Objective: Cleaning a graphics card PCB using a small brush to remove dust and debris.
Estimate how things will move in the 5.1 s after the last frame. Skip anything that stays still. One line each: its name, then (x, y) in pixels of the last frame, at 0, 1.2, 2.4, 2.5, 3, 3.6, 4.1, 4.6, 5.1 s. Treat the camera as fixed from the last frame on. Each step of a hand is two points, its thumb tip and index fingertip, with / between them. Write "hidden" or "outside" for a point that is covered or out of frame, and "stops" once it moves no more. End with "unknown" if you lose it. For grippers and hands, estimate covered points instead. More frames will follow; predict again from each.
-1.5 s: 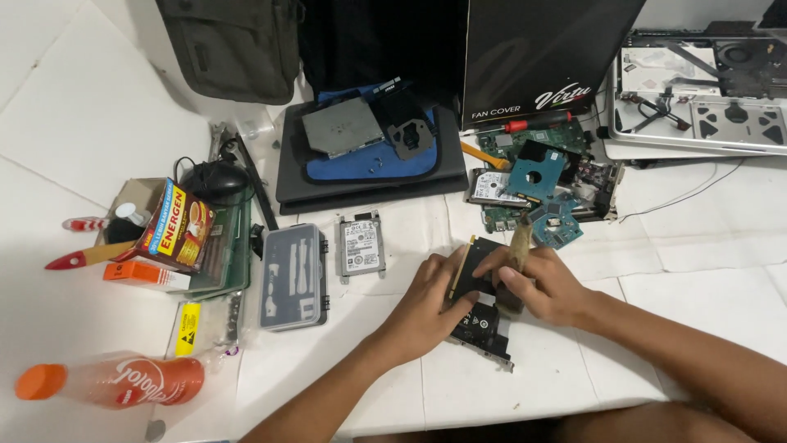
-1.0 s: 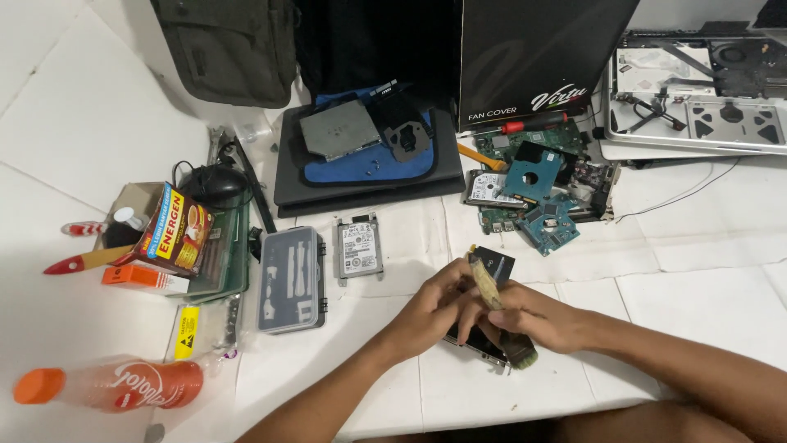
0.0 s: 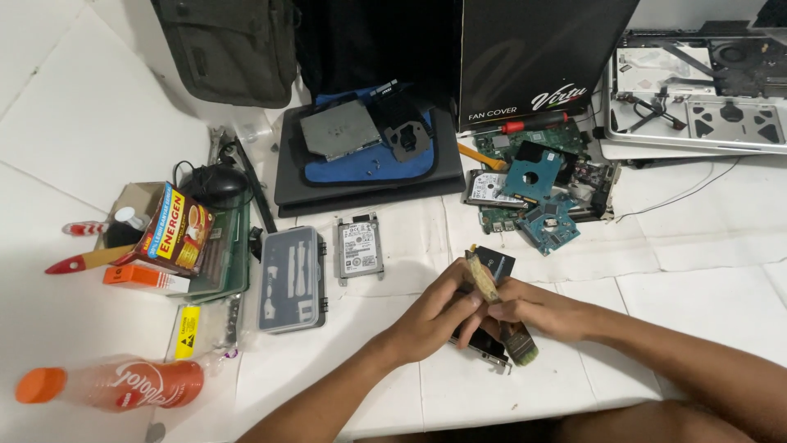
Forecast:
small wooden-handled brush: (499, 309) (502, 308) (504, 305) (504, 309) (504, 315) (505, 313) (504, 314) (504, 313) (517, 256)
left hand: (476, 292)/(489, 300) (484, 304)/(490, 303) (487, 302)/(490, 313) (486, 304)/(489, 314) (483, 302)/(485, 306) (489, 312)/(486, 313) (490, 312)/(489, 312) (485, 311)/(480, 305) (463, 279)/(460, 277)
right hand: (499, 301)/(505, 333) (503, 303)/(515, 329) (505, 297)/(513, 324) (504, 309)/(504, 330) (502, 318)/(482, 348) (501, 313)/(489, 346) (495, 313)/(520, 338) (497, 309)/(493, 350) (508, 252)/(490, 287)

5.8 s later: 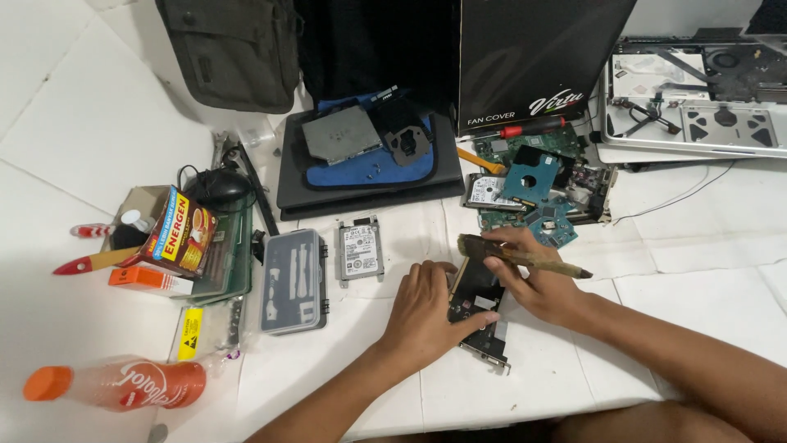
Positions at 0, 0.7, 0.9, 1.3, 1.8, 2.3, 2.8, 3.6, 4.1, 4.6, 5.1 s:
black graphics card: (480, 305) (474, 304) (472, 296) (473, 278) (462, 277) (457, 282) (463, 296) (456, 282) (452, 279) (460, 292) (462, 292)
small wooden-handled brush: (521, 257) (526, 277) (526, 290) (515, 284) (515, 314) (513, 286) (523, 263) (512, 305) (511, 310) (521, 263) (506, 316)
left hand: (492, 319)/(450, 280) (489, 318)/(469, 270) (482, 299)/(466, 267) (463, 258)/(470, 232) (450, 230)/(467, 248) (438, 250)/(475, 259) (451, 256)/(489, 269) (436, 251)/(465, 245) (436, 238)/(478, 239) (446, 248)/(481, 245) (446, 258)/(478, 259)
right hand: (491, 263)/(489, 234) (491, 278)/(487, 247) (493, 286)/(490, 255) (483, 282)/(487, 261) (481, 315)/(476, 295) (484, 286)/(484, 273) (493, 266)/(496, 260) (480, 307)/(480, 298) (477, 313)/(477, 307) (494, 271)/(495, 260) (471, 325)/(475, 314)

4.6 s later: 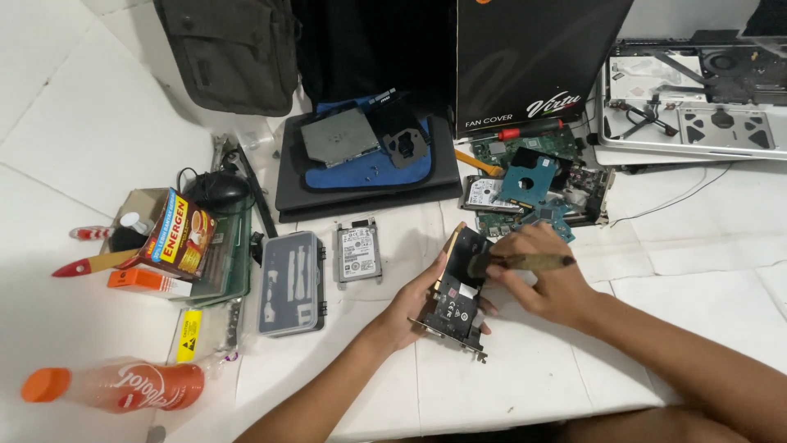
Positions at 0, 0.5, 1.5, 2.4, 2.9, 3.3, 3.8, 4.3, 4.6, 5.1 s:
small wooden-handled brush: (520, 262) (504, 314) (519, 262) (505, 311) (513, 272) (510, 279) (522, 258) (520, 263) (517, 274) (511, 266)
left hand: (445, 247)/(480, 244) (445, 256)/(478, 258) (453, 258)/(484, 256) (444, 259)/(481, 276) (451, 255)/(491, 273) (451, 253)/(491, 270) (453, 252)/(490, 263) (449, 252)/(484, 257) (445, 252)/(479, 254) (443, 254)/(474, 252)
right hand: (493, 270)/(494, 259) (470, 324)/(474, 313) (489, 267)/(494, 257) (472, 320)/(471, 308) (484, 283)/(485, 273) (482, 290)/(484, 280) (490, 268)/(494, 258) (488, 273)/(494, 259) (484, 282)/(485, 265) (484, 283)/(481, 267)

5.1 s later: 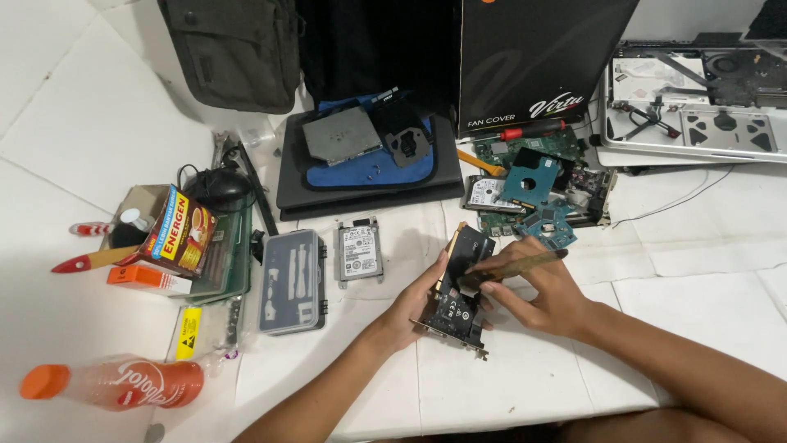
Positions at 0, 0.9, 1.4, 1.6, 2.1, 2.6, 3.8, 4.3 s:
black graphics card: (460, 289) (461, 287) (463, 291) (462, 294) (462, 299) (462, 298) (455, 284) (452, 271)
small wooden-handled brush: (513, 268) (510, 256) (514, 263) (516, 248) (502, 277) (508, 259) (514, 271) (495, 300)
left hand: (444, 255)/(475, 254) (445, 255)/(475, 246) (448, 255)/(481, 256) (451, 251)/(485, 251) (453, 254)/(488, 253) (455, 258)/(486, 250) (441, 244)/(480, 243) (432, 240)/(471, 241)
right hand: (486, 285)/(483, 269) (485, 269)/(489, 262) (485, 273)/(491, 267) (489, 261)/(497, 256) (484, 286)/(488, 282) (486, 275)/(488, 271) (483, 283)/(489, 278) (471, 312)/(474, 310)

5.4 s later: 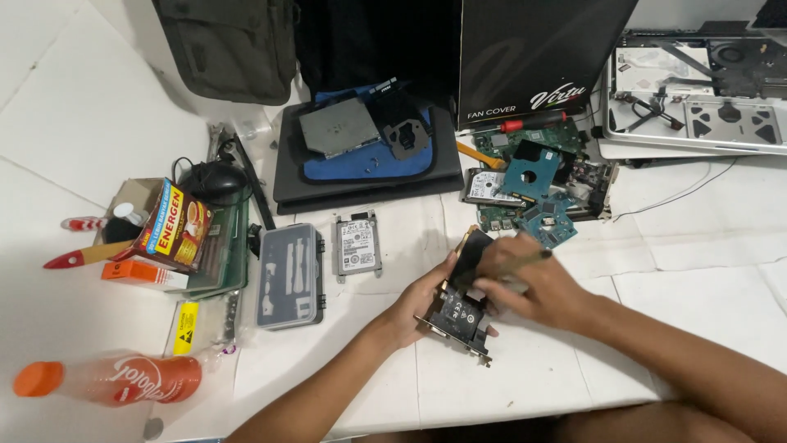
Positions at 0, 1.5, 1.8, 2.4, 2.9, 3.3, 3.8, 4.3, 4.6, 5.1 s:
small wooden-handled brush: (503, 268) (516, 238) (517, 236) (507, 249) (514, 244) (508, 254) (503, 258) (523, 237) (529, 247) (522, 264)
right hand: (479, 286)/(483, 279) (492, 253)/(502, 248) (491, 259)/(499, 252) (484, 273)/(489, 266) (488, 261)/(493, 257) (487, 274)/(490, 269) (481, 279)/(486, 271) (495, 252)/(500, 248) (490, 256)/(493, 252) (488, 271)/(494, 261)

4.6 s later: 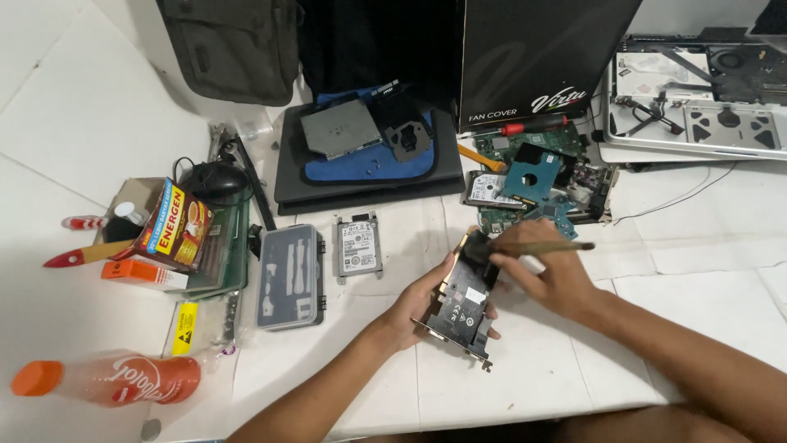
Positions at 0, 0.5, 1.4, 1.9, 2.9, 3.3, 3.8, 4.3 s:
small wooden-handled brush: (530, 249) (522, 266) (521, 259) (510, 284) (535, 242) (520, 268) (526, 252) (525, 247)
left hand: (459, 245)/(498, 258) (449, 246)/(489, 256) (448, 247)/(487, 255) (444, 245)/(481, 255) (457, 245)/(496, 255) (448, 248)/(485, 252) (452, 247)/(488, 252) (448, 244)/(483, 247)
right hand: (491, 258)/(494, 254) (489, 273)/(494, 262) (487, 268)/(497, 264) (478, 298)/(482, 296) (495, 245)/(505, 248) (483, 277)/(489, 275) (492, 255)/(498, 256) (492, 254)/(498, 254)

